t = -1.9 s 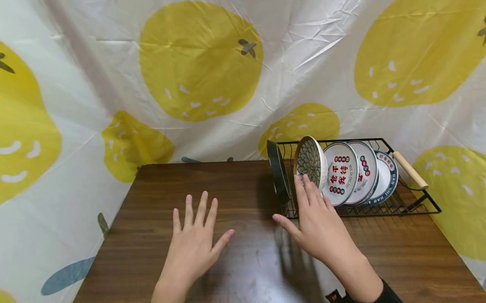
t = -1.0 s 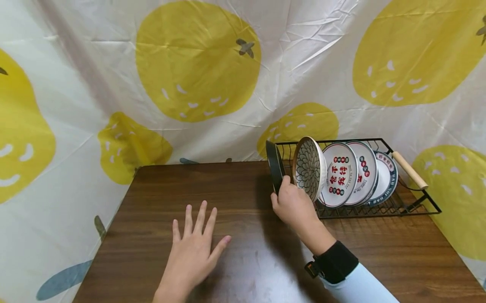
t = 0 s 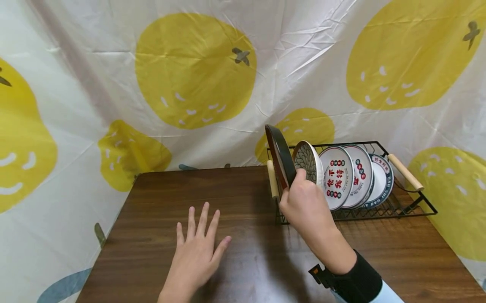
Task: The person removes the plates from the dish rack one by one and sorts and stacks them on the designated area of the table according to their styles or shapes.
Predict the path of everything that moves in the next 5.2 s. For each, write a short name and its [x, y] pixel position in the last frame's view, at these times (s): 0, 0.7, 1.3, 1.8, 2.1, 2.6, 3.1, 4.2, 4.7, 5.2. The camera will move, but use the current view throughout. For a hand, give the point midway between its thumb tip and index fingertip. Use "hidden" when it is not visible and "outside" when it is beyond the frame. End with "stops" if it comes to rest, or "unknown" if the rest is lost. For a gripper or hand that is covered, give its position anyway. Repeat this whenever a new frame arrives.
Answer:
cream plate with dark red rim: [281, 161] [275, 167] [267, 183] [263, 191] [263, 194] [263, 197] [264, 198] [265, 201] stops
right hand: [286, 184] [288, 186] [281, 191] [277, 196] [276, 201] [276, 204] [278, 202] [278, 203] [277, 205] [277, 206]

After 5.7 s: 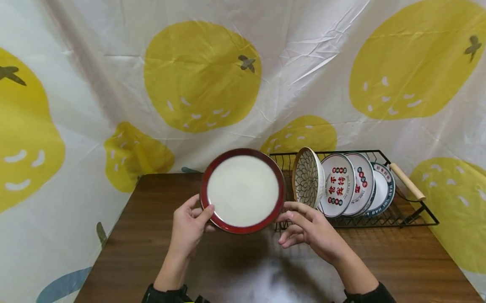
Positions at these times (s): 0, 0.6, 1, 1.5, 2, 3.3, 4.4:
cream plate with dark red rim: [243, 191] [175, 174] [168, 181] [167, 190] [167, 196] [167, 199] [166, 201]
petal-patterned plate with tan rim: [308, 179] [308, 179] [308, 179] [308, 179] [309, 180] [308, 180] [318, 173]
left hand: [210, 195] [154, 187] [152, 193] [151, 203] [152, 209] [152, 214] [171, 209]
right hand: [276, 206] [294, 203] [303, 202] [310, 193] [308, 184] [313, 181] [321, 174]

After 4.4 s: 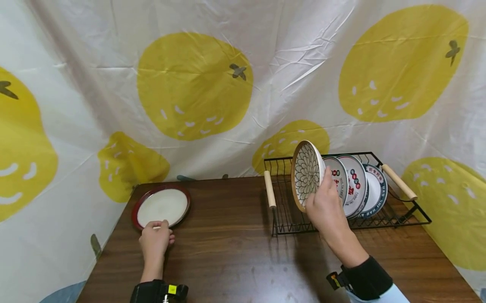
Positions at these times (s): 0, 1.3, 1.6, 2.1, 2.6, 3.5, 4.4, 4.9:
petal-patterned plate with tan rim: [308, 175] [278, 171] [272, 175] [264, 188] [262, 191] stops
left hand: [166, 218] [221, 191] [229, 188] [232, 190] [230, 192] stops
right hand: [314, 177] [296, 177] [290, 181] [284, 191] [283, 192] [283, 192] [283, 192] [279, 192]

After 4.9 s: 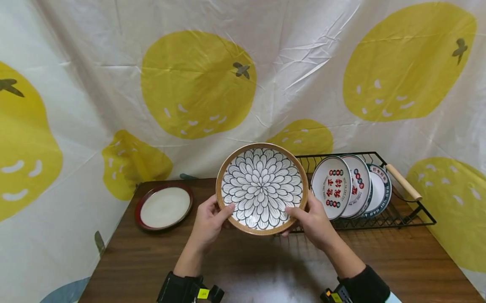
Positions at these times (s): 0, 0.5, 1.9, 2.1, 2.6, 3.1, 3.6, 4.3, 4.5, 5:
petal-patterned plate with tan rim: [262, 189] [232, 171] [163, 193] [163, 196] [163, 200] stops
white plate with red Chinese characters: [332, 188] [332, 188] [332, 188] [332, 188] [331, 187] [329, 186] [329, 185] [329, 186] [331, 182] [329, 166]
left hand: [232, 194] [206, 183] [155, 207] [155, 208] [155, 210] [156, 218] [153, 222] [168, 204] [180, 204] [196, 191]
right hand: [282, 191] [285, 185] [329, 186] [342, 185] [339, 187] [336, 186] [334, 187] [335, 191] [337, 189] [339, 178]

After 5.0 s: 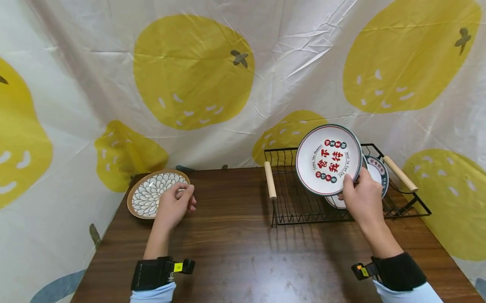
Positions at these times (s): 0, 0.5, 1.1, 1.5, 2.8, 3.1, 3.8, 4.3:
white plate with red Chinese characters: [329, 160] [307, 158] [282, 162] [270, 164] [267, 169] stops
left hand: [192, 185] [201, 177] [218, 172] [227, 175] [233, 179] stops
right hand: [337, 171] [318, 170] [297, 174] [289, 174] [286, 178] stops

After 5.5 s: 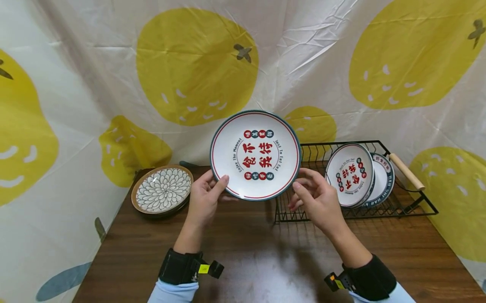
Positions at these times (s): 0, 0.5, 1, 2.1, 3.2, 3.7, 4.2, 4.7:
white plate with red Chinese characters: [256, 155] [241, 157] [231, 172] [231, 193] stops
white plate with red Chinese characters: [350, 175] [350, 175] [350, 175] [345, 174] [346, 174] [351, 166] [343, 154] [331, 149]
left hand: [226, 170] [216, 172] [212, 184] [216, 200] [206, 197] [208, 189] [212, 190] [217, 183]
right hand: [288, 176] [313, 162] [355, 167] [351, 182] [351, 182] [356, 175] [353, 168] [341, 165]

